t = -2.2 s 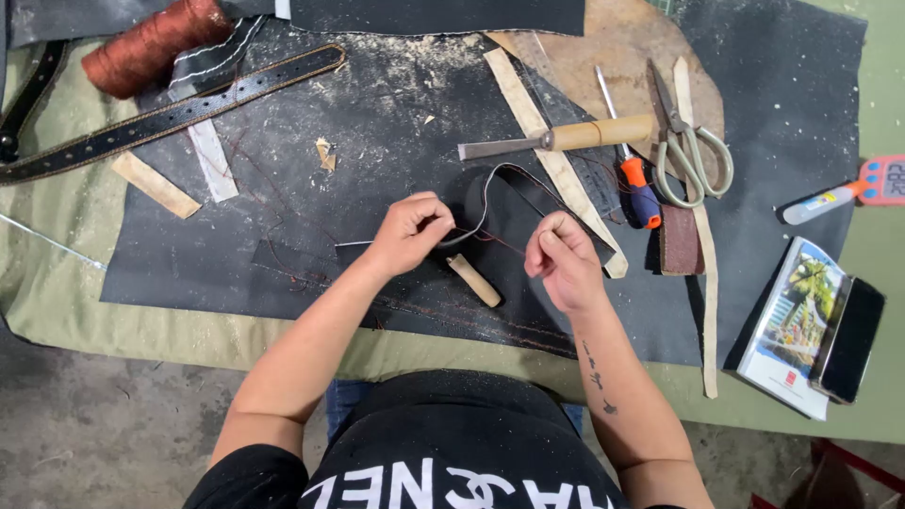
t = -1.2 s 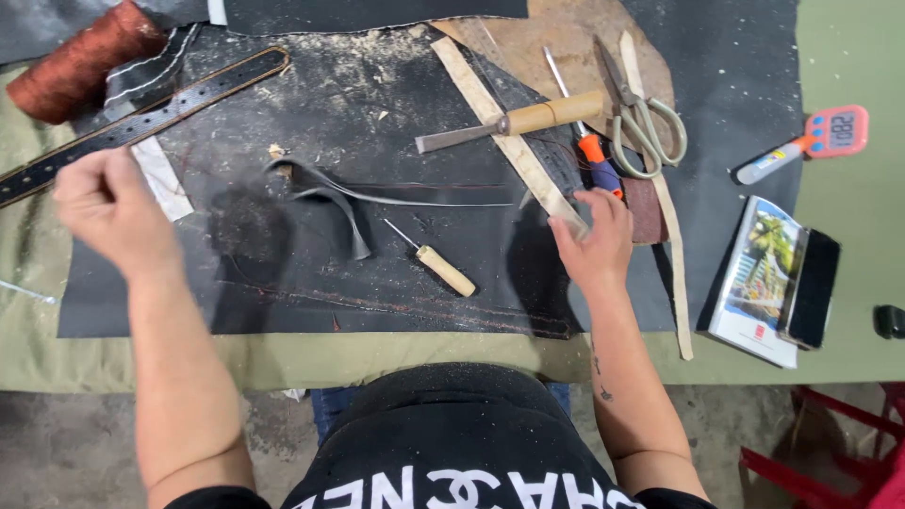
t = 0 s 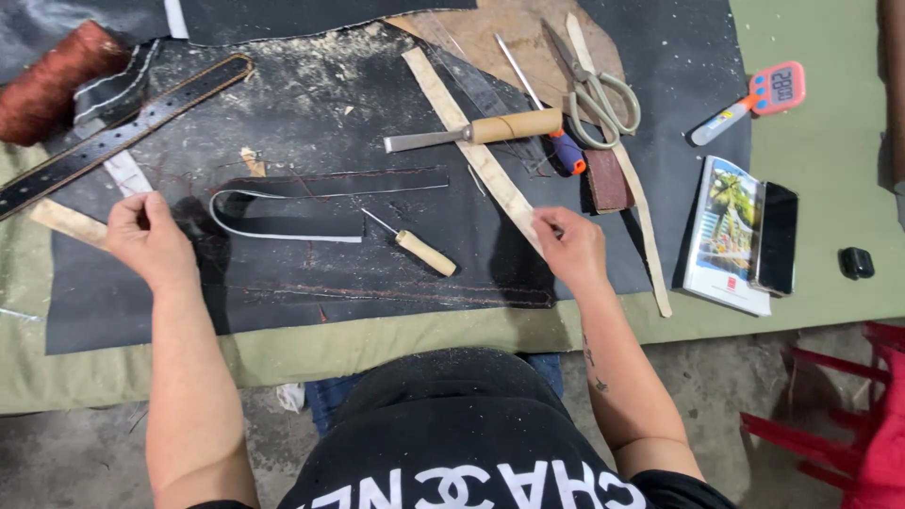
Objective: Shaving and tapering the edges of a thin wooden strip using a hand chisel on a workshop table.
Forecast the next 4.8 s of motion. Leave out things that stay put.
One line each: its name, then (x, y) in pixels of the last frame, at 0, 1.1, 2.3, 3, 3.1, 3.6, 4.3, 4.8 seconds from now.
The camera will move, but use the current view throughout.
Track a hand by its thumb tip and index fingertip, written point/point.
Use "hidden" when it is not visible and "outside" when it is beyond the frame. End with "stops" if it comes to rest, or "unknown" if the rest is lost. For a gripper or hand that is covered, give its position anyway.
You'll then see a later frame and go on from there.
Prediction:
thin pale wooden strip: (478, 156) (480, 158) (479, 153) (493, 103) (472, 133) (444, 127) (407, 118) (403, 106)
wooden-handled chisel: (474, 131) (474, 131) (593, 119) (574, 125) (568, 126) (570, 121) (569, 128) (567, 133)
left hand: (151, 197)/(155, 199) (144, 198)/(138, 190) (536, 244)/(547, 228) (460, 181)/(455, 183) (436, 235)/(437, 214) (421, 227)/(414, 204) (409, 230)/(418, 202) (411, 239)/(415, 198)
right hand: (539, 223)/(534, 218) (509, 151)/(523, 125) (571, 166)/(561, 159) (545, 177)/(548, 173) (539, 175)/(545, 171) (537, 177)/(551, 164) (537, 182)/(566, 157) (535, 186)/(567, 163)

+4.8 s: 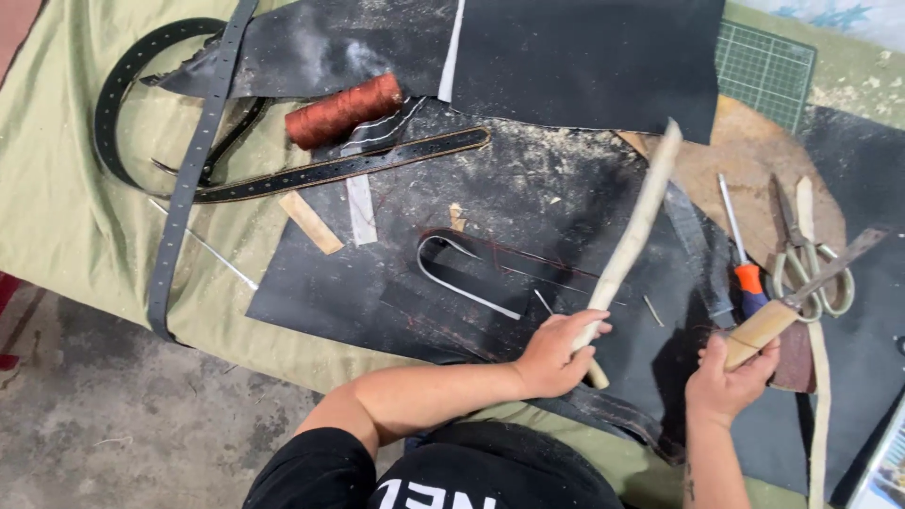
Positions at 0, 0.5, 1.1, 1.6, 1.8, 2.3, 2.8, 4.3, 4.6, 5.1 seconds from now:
thin pale wooden strip: (636, 233) (593, 210) (598, 187) (594, 175) (594, 173) (588, 187) (600, 185) stops
wooden-handled chisel: (786, 307) (756, 292) (660, 290) (628, 268) (633, 282) (639, 275) (638, 273) (640, 285) (626, 284) (690, 291)
loose reddish-brown thread: (415, 228) (415, 228) (415, 228) (415, 228) (415, 228) (415, 228) (415, 228) (415, 228) (487, 240) (425, 225)
left hand: (587, 350)/(608, 316) (612, 333)/(614, 299) (614, 321)/(602, 263) (610, 323)/(597, 266) (609, 324)/(598, 265) (606, 319)/(601, 269) (646, 355)/(649, 309) (596, 290)/(596, 247) (615, 277)/(624, 280) (312, 212)/(323, 219)
right hand: (722, 340)/(769, 332) (725, 345)/(747, 322) (656, 355)/(683, 307) (634, 314)/(645, 273) (637, 333)/(648, 288) (649, 327)/(662, 280) (676, 339)/(681, 301) (660, 337)/(662, 296) (648, 348)/(650, 297) (694, 346)/(706, 309)

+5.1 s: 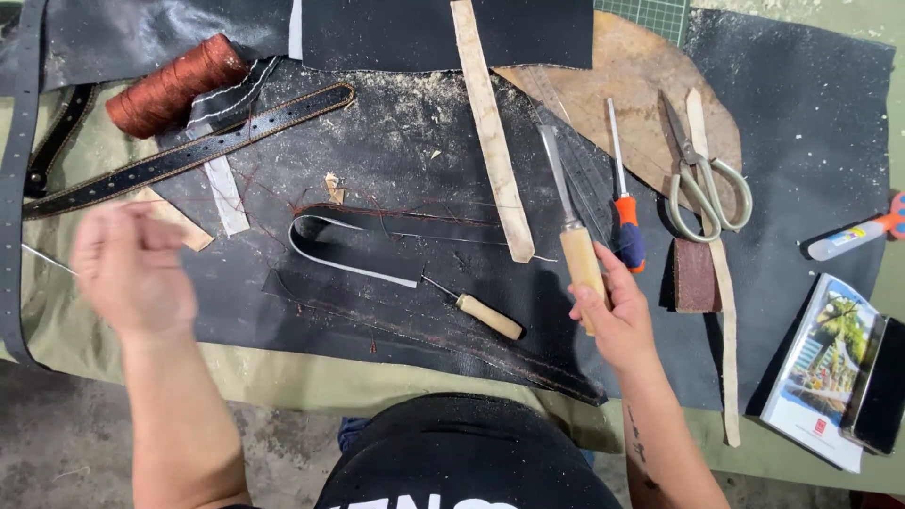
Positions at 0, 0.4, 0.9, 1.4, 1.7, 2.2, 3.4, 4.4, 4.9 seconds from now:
wooden-handled chisel: (574, 230) (588, 233) (559, 239) (553, 230) (544, 247) (542, 233) (545, 227) (533, 214) (541, 238)
black leather strap with white edge: (322, 213) (322, 213) (281, 254) (221, 228) stops
left hand: (122, 212)/(138, 218) (312, 230)/(299, 201) (366, 245)/(377, 220) (373, 190)/(370, 150) (515, 264)/(511, 219) (511, 265)/(512, 221) (500, 254)/(508, 230) stops
right hand: (580, 287)/(594, 247) (589, 285)/(606, 249) (566, 289)/(581, 253) (560, 279)/(575, 245) (559, 304)/(565, 261) (550, 283)/(548, 242) (549, 273)/(551, 233) (541, 262)/(541, 219) (550, 286)/(550, 245)

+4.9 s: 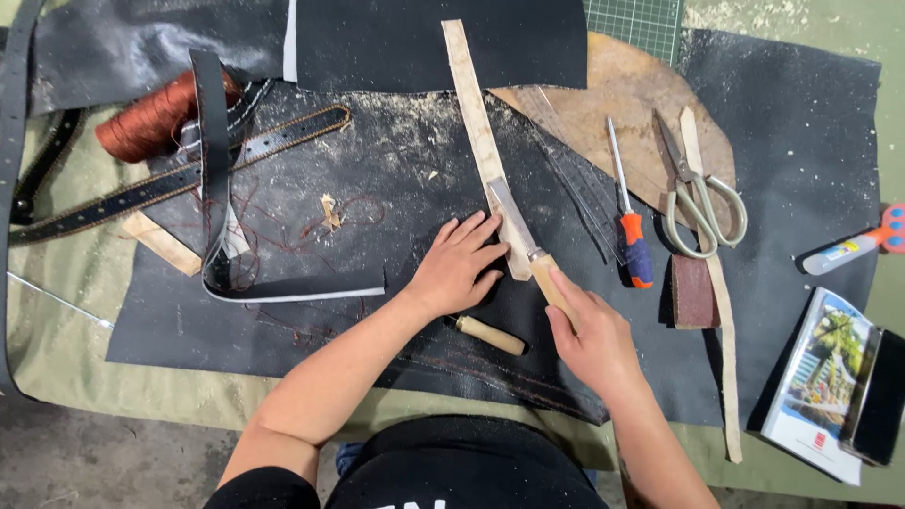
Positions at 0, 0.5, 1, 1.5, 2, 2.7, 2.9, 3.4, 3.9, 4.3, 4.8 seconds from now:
thin pale wooden strip: (485, 150) (485, 148) (517, 149) (496, 175) (446, 164) (445, 153) (444, 146) (435, 144) (433, 137) (442, 134) (432, 131)
wooden-handled chisel: (539, 259) (582, 266) (574, 280) (576, 277) (564, 275) (506, 305) (503, 297) (501, 293) (498, 286) (499, 275) (502, 274)
left hand: (498, 275)/(506, 247) (528, 273)/(522, 232) (503, 286)/(508, 255) (433, 227)/(433, 212) (436, 251)/(433, 225) (461, 253)/(453, 208) (461, 247)/(450, 209) (456, 248)/(461, 216) (459, 247)/(455, 215) stops
right hand: (549, 308)/(548, 267) (587, 322)/(605, 281) (580, 333)/(594, 295) (581, 333)/(595, 292) (569, 331)/(584, 289) (525, 356)/(524, 316) (519, 347)/(518, 305) (521, 347)/(520, 303) (517, 338)/(516, 294) (513, 329)/(515, 285) (512, 326)/(511, 280)

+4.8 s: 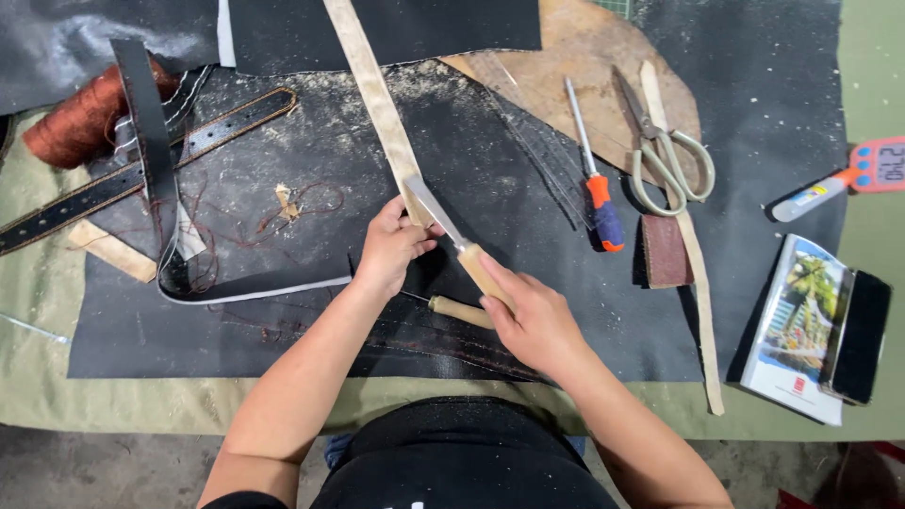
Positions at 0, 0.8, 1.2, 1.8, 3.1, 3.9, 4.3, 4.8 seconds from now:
thin pale wooden strip: (382, 109) (408, 150) (413, 160) (410, 158) (403, 150) (391, 137) stops
wooden-handled chisel: (468, 250) (507, 299) (527, 309) (526, 301) (510, 293) (484, 255) (497, 266) (489, 256)
left hand: (427, 232)/(418, 196) (450, 278)/(434, 231) (497, 328)/(477, 268) (499, 328)/(475, 261) stops
right hand: (482, 302)/(478, 256) (529, 351)/(526, 307) (551, 363)/(547, 320) (549, 353)/(542, 313) (534, 345)/(527, 300) (501, 300)/(494, 261) (517, 314)/(513, 278) (505, 303)/(503, 265)

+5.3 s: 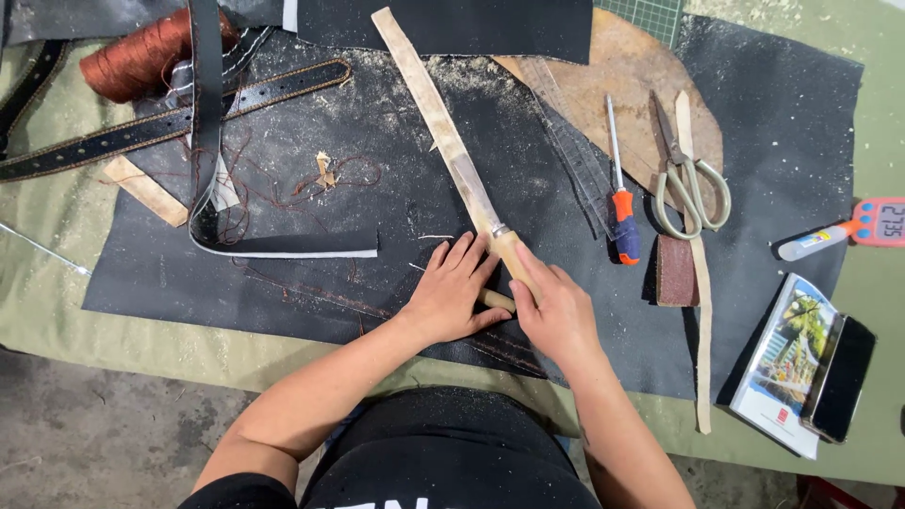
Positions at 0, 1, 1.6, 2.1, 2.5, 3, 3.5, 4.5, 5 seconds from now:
thin pale wooden strip: (444, 134) (440, 131) (434, 124) (432, 120) (425, 109) (426, 112) (428, 111) (438, 123) (427, 127)
wooden-handled chisel: (503, 236) (514, 260) (506, 245) (524, 240) (497, 209) (492, 198) (497, 200) (537, 178) (545, 175)
left hand: (510, 320)/(494, 257) (506, 321)/(499, 255) (509, 308)/(495, 254) (502, 262)/(495, 223) (504, 271)/(494, 221) (503, 273)/(494, 224) (503, 273)/(495, 223) (468, 211)/(488, 185) (475, 176)/(474, 175)
right hand: (510, 283)/(513, 244) (523, 309)/(525, 266) (520, 291)/(526, 247) (540, 290)/(542, 252) (510, 254)/(509, 218) (507, 240)/(505, 203) (512, 242)/(510, 204) (555, 227)/(558, 192) (555, 222)/(564, 188)

